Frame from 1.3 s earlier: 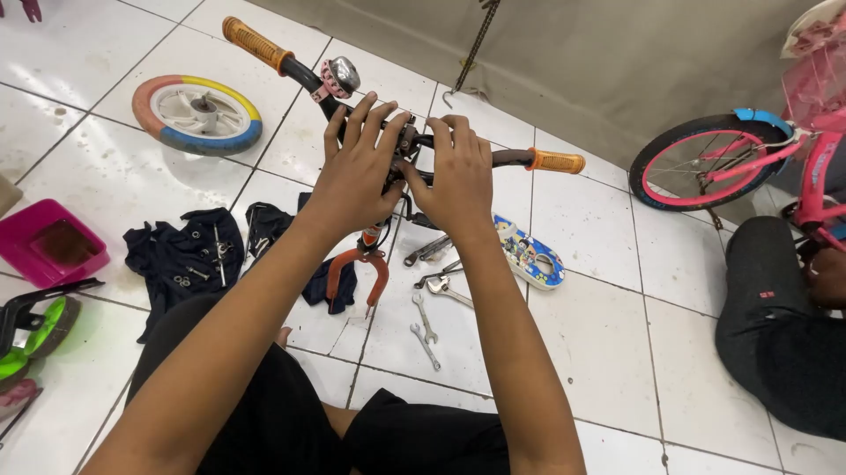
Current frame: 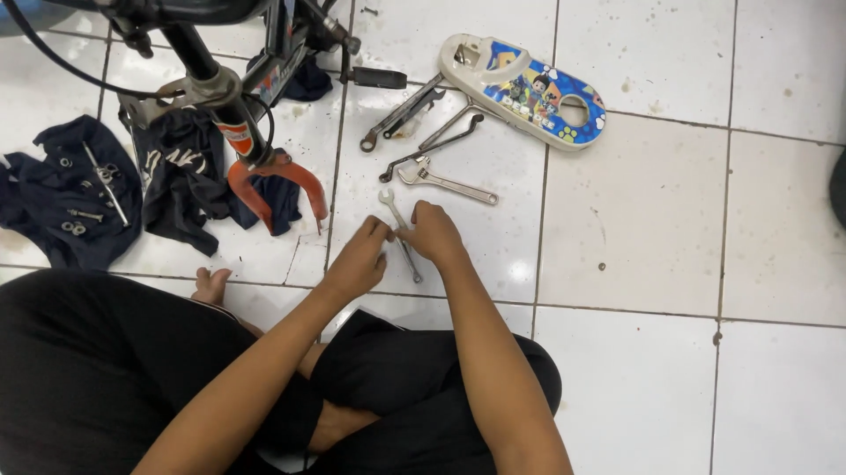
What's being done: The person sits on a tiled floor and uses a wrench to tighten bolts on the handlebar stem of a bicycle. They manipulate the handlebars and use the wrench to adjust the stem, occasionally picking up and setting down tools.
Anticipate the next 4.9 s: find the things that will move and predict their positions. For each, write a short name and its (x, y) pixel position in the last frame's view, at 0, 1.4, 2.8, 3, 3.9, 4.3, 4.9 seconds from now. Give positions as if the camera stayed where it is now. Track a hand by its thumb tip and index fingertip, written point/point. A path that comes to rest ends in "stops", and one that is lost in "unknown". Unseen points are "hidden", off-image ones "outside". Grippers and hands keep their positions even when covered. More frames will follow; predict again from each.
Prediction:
small silver combination wrench: (410, 259) (392, 192) (148, 56) (181, 62) (344, 202) (388, 215) (392, 205)
left hand: (381, 256)/(392, 239) (218, 248)/(265, 201) (112, 156)/(91, 40) (106, 153)/(93, 43) (305, 208)/(321, 217) (340, 242)/(332, 239) (337, 248)/(349, 214)
right hand: (405, 231)/(415, 225) (384, 200)/(377, 196) (131, 49)/(137, 54) (172, 71)/(170, 63) (359, 209)/(367, 201) (396, 220)/(399, 213) (444, 209)/(439, 187)

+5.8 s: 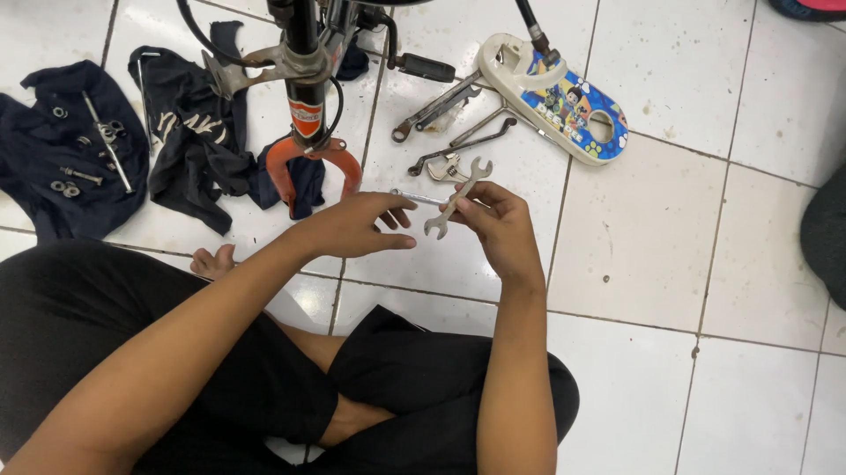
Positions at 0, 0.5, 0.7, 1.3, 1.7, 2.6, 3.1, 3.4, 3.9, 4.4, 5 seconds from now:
silver double open-ended wrench: (457, 198) (453, 203) (448, 196) (245, 66) (192, 19) (237, 31) (275, 45) (284, 44) (285, 61) (305, 104) (195, 165)
left hand: (414, 241)/(412, 211) (419, 241)/(440, 244) (416, 245)/(427, 251) (273, 141)/(277, 32) (268, 122)/(263, 4) (236, 61)/outside (249, 16)/outside (246, 13)/outside (240, 17)/outside (170, 117)/(197, 120) (249, 111)/(262, 98)
right hand: (455, 201)/(452, 189) (454, 210)/(448, 192) (448, 198)/(441, 182) (355, 111)/(336, 70) (343, 66)/(314, 24) (424, 72)/(333, 16) (397, 39)/(344, 15) (406, 37)/(355, 9) (384, 118)/(386, 92) (394, 109)/(416, 94) (320, 156)/(310, 120)

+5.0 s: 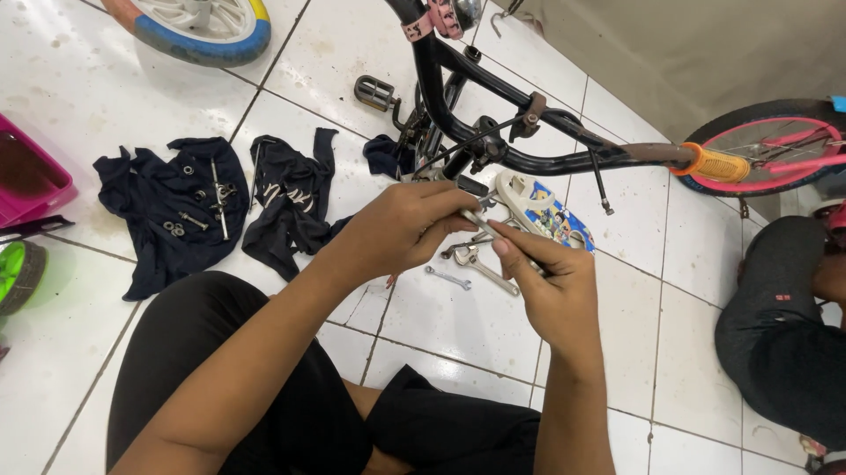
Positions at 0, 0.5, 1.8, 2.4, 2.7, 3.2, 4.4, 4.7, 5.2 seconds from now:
silver double open-ended wrench: (502, 243) (505, 201) (512, 189) (512, 193) (510, 190) (507, 193) (450, 286) (445, 281) (443, 284)
left hand: (475, 217)/(482, 212) (477, 193)/(433, 75) (463, 171)/(438, 91) (475, 184)/(473, 166) (478, 183)/(474, 160) (476, 179)/(474, 160) (492, 175)/(479, 168) (488, 171)/(480, 175) (486, 171)/(478, 175)
right hand: (496, 243)/(492, 224) (505, 211)/(505, 198) (520, 190)/(518, 182) (518, 194)/(518, 185) (510, 187)/(510, 180) (508, 181)/(505, 172) (445, 295)/(451, 288) (444, 291)/(443, 287) (440, 290)/(442, 289)

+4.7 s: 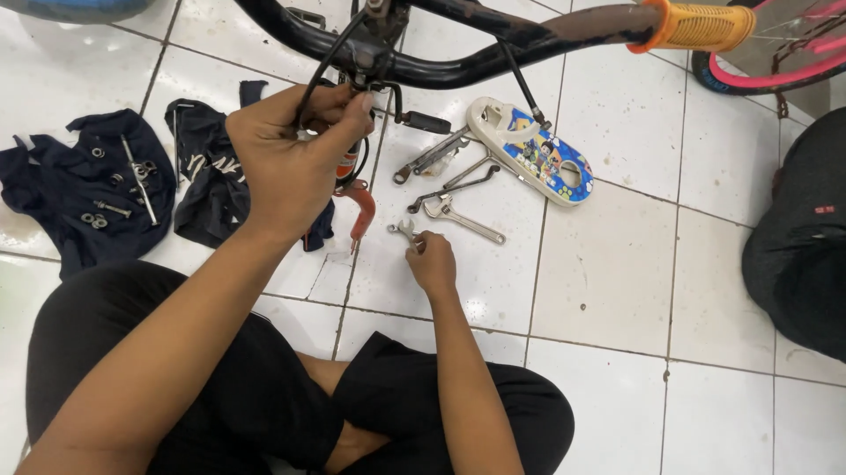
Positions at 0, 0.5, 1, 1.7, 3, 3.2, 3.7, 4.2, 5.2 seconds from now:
silver double open-ended wrench: (414, 239) (411, 243) (407, 251) (407, 251) (407, 251) (407, 251) (407, 251) (407, 251) (402, 256)
silver adjustable wrench: (464, 220) (464, 220) (464, 220) (464, 220) (464, 220) (464, 220) (464, 220) (464, 220) (469, 245)
left hand: (366, 97)/(359, 104) (367, 97)/(358, 104) (362, 120)/(352, 104) (351, 116)/(329, 96) (338, 119)/(317, 82) (331, 129)/(310, 82) (334, 136)/(311, 82) (278, 136)/(223, 119) (384, 279)/(411, 260)
right hand: (412, 250)/(412, 246) (406, 250)/(410, 248) (388, 192)/(385, 190) (336, 79)/(355, 101) (319, 82)/(319, 110) (307, 76)/(327, 109) (315, 71)/(311, 114) (348, 122)/(352, 132) (446, 228)/(452, 219)

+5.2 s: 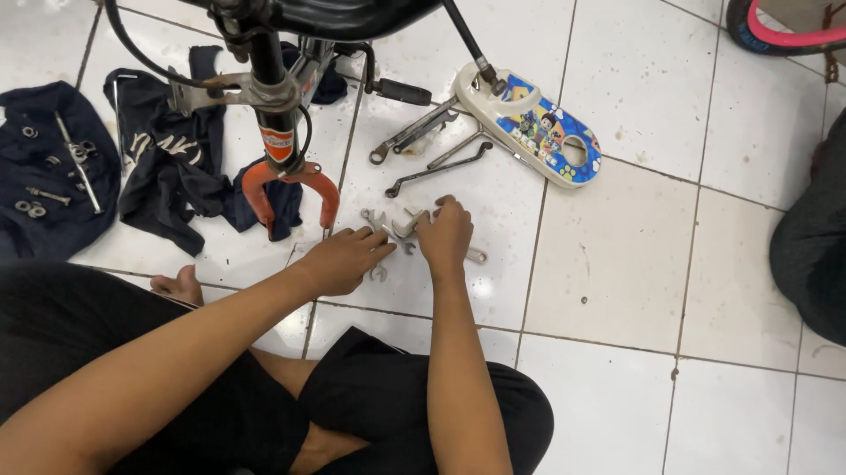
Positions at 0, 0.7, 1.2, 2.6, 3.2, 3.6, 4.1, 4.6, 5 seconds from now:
small silver combination wrench: (394, 236) (394, 236) (394, 236) (402, 212) (419, 193) (425, 201) (370, 182) stops
silver double open-ended wrench: (378, 245) (367, 226) (363, 232) (379, 205) (370, 219) (372, 221) (368, 221) (369, 222) (370, 228)
dark offset ring wrench: (439, 169) (439, 169) (439, 169) (439, 169) (439, 169) (439, 169) (458, 230) (451, 212) (451, 184)
silver adjustable wrench: (442, 239) (424, 234) stops
left hand: (356, 272)/(388, 250) (364, 262)/(371, 245) (362, 247)/(352, 256) (377, 218)/(378, 229) (365, 250)/(366, 235) (363, 254)/(366, 238) (358, 253)/(362, 239) (355, 257)/(361, 244) (352, 256)/(356, 245)
right hand: (428, 214)/(437, 205) (397, 226)/(397, 215) (389, 221)/(392, 215) (404, 204)/(408, 200) (430, 189)/(430, 181) (427, 198)/(429, 192) (439, 222)/(450, 221) (421, 203)/(433, 209) (443, 195)/(456, 191)

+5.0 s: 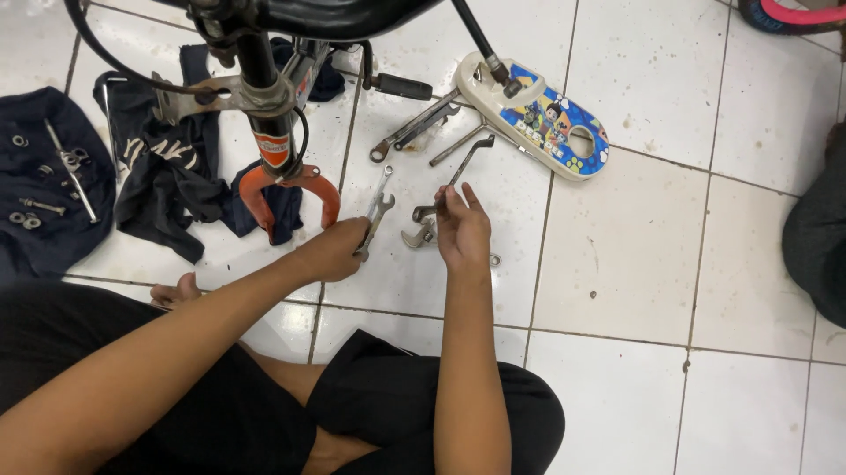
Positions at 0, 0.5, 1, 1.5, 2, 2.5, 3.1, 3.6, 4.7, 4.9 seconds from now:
silver double open-ended wrench: (374, 227) (387, 221) (399, 216) stops
dark offset ring wrench: (455, 178) (445, 186) (401, 172) (412, 174) (414, 179) (412, 178) (446, 189) (463, 189) (45, 323) (6, 338)
blue and white cartoon chain guard: (533, 116) (533, 116) (533, 116) (512, 142) (488, 178) (542, 177) (531, 180) stops
left hand: (357, 257)/(360, 246) (378, 250)/(382, 220) (381, 226)/(378, 239) (386, 229)/(381, 242) (389, 228)/(384, 243) (387, 226)/(382, 242) (405, 256)/(400, 226) (395, 249)/(399, 217) (75, 79)/outside (163, 114)/outside
right hand: (448, 191)/(461, 186) (421, 204)/(431, 193) (466, 154)/(481, 144) (473, 182)/(513, 145) (469, 225)/(539, 179) (505, 206)/(574, 204) (449, 181)/(441, 178) (468, 195)/(453, 188) (285, 183)/(272, 223) (287, 174)/(261, 204)

